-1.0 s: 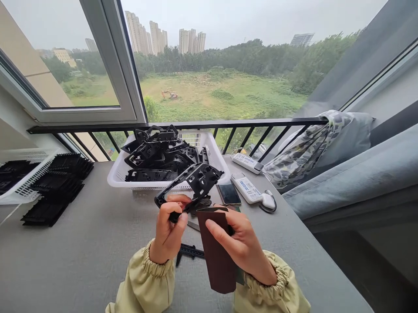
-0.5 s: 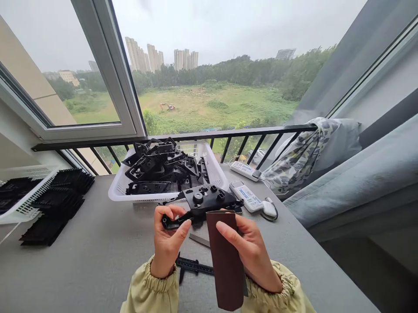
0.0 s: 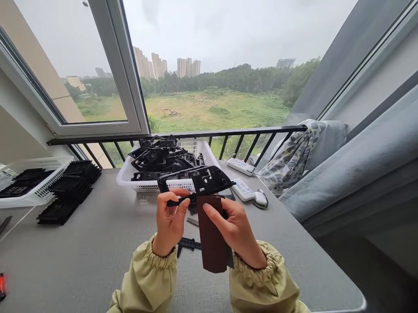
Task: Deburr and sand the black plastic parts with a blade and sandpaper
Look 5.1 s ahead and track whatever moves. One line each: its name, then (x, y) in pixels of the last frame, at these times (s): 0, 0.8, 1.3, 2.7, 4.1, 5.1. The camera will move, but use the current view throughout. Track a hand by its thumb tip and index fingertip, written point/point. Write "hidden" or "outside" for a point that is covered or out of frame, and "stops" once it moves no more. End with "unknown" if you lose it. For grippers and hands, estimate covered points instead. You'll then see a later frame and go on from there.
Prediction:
black plastic handle bezel: (199, 184) (192, 181) (192, 182) (182, 179) (165, 207) (172, 193)
folded reddish-brown sandpaper sheet: (212, 235) (222, 232) (216, 224) (226, 230) (205, 225) (231, 231)
left hand: (186, 199)/(177, 202) (172, 190)/(164, 186) (183, 191)/(162, 178) (173, 190)/(140, 177) (194, 201)/(194, 198) (193, 198)/(193, 203)
right hand: (204, 203)/(204, 216) (217, 200)/(210, 203) (216, 201)/(212, 206) (228, 196)/(221, 199) (200, 201)/(201, 212) (221, 189)/(221, 202)

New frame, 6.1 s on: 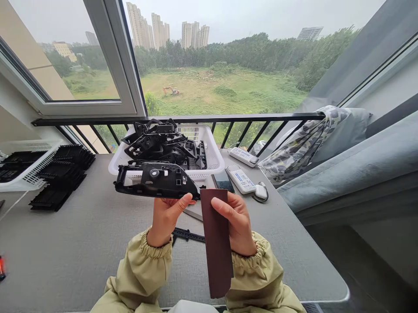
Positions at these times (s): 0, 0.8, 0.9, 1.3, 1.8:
black plastic handle bezel: (157, 181) (148, 185) (149, 183) (171, 184) (163, 200)
folded reddish-brown sandpaper sheet: (217, 242) (207, 224) (209, 227) (234, 241) hidden
left hand: (191, 194)/(190, 191) (186, 193)/(189, 190) (184, 192)/(188, 190) (188, 194)/(180, 194) (186, 224)/(178, 210)
right hand: (211, 198)/(203, 200) (202, 199)/(203, 211) (204, 198)/(204, 210) (215, 192)/(214, 204) unknown

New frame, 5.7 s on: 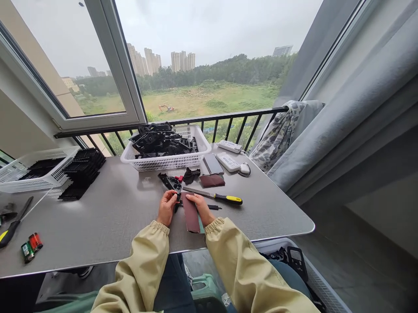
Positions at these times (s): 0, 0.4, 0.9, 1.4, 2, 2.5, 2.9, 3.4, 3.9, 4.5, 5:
folded reddish-brown sandpaper sheet: (191, 214) (191, 212) (186, 215) (180, 210) (181, 213) (181, 211) (180, 211) (182, 212) (182, 213) stops
left hand: (178, 195)/(175, 193) (174, 195)/(171, 191) (161, 190)/(158, 192) (169, 191)/(161, 196) (168, 194)/(160, 193) (169, 194)/(163, 193) (168, 192)/(159, 195) (159, 190)/(155, 193) (162, 191)/(157, 189) (165, 192)/(164, 190) (167, 192)/(166, 190)
right hand: (186, 192)/(183, 192) (187, 192)/(185, 190) (181, 195)/(182, 200) (173, 195)/(176, 197) (175, 196)/(176, 200) (175, 195)/(176, 200) (177, 194)/(178, 198) (177, 196)/(179, 200) (177, 197)/(179, 202) stops

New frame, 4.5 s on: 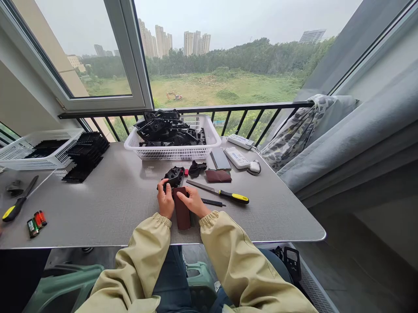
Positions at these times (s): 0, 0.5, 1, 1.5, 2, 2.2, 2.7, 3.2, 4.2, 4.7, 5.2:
black plastic handle bezel: (172, 178) (173, 178) (171, 180) (173, 180) (173, 179) (173, 179) (182, 183) (178, 182) (176, 179) stops
folded reddish-brown sandpaper sheet: (182, 209) (183, 208) (185, 204) (184, 207) (186, 204) (185, 208) (199, 196) (191, 201) (188, 207) (188, 208) (195, 199)
left hand: (167, 183)/(167, 181) (170, 183)/(169, 181) (172, 182)/(166, 181) (174, 184)/(165, 181) (172, 184)/(166, 182) (171, 184)/(165, 182) (177, 185)/(172, 182) (178, 184)/(170, 178) (177, 187)/(172, 178) (178, 187)/(171, 178) (172, 187)/(165, 179)
right hand: (177, 192)/(178, 196) (178, 191)/(179, 195) (182, 186)/(182, 191) (179, 190)/(179, 193) (180, 188)/(181, 191) (179, 190)/(180, 192) (198, 180)/(197, 181) (190, 184)/(189, 185) (183, 190)/(186, 195) (182, 191)/(186, 196) (195, 180)/(195, 185)

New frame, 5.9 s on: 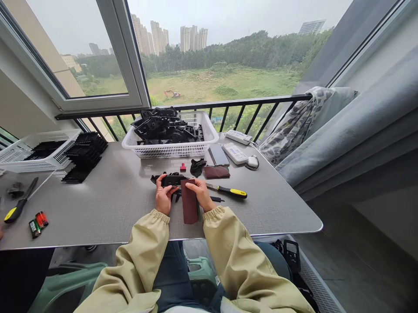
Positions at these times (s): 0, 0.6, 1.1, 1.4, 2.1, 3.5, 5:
black plastic handle bezel: (170, 180) (171, 180) (170, 180) (169, 180) (167, 181) (163, 181) (156, 180)

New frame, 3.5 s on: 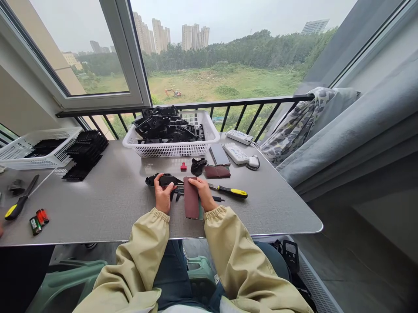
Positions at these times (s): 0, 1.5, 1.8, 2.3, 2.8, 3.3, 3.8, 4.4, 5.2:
folded reddish-brown sandpaper sheet: (191, 198) (188, 205) (189, 201) (189, 203) (194, 199) (193, 202) stops
left hand: (173, 182)/(162, 174) (176, 183)/(173, 178) (176, 184)/(173, 177) (176, 183)/(172, 176) (179, 184)/(167, 175) (181, 185)/(168, 177) (177, 182)/(168, 178) (176, 181)/(168, 178) (179, 182)/(169, 173)
right hand: (188, 179)/(188, 184) (180, 186)/(184, 192) (185, 182)/(184, 187) (184, 183)/(187, 190) (187, 176)/(185, 177) (185, 182)/(185, 186) (182, 187)/(184, 192) (182, 185)/(187, 191) (185, 184)/(183, 182)

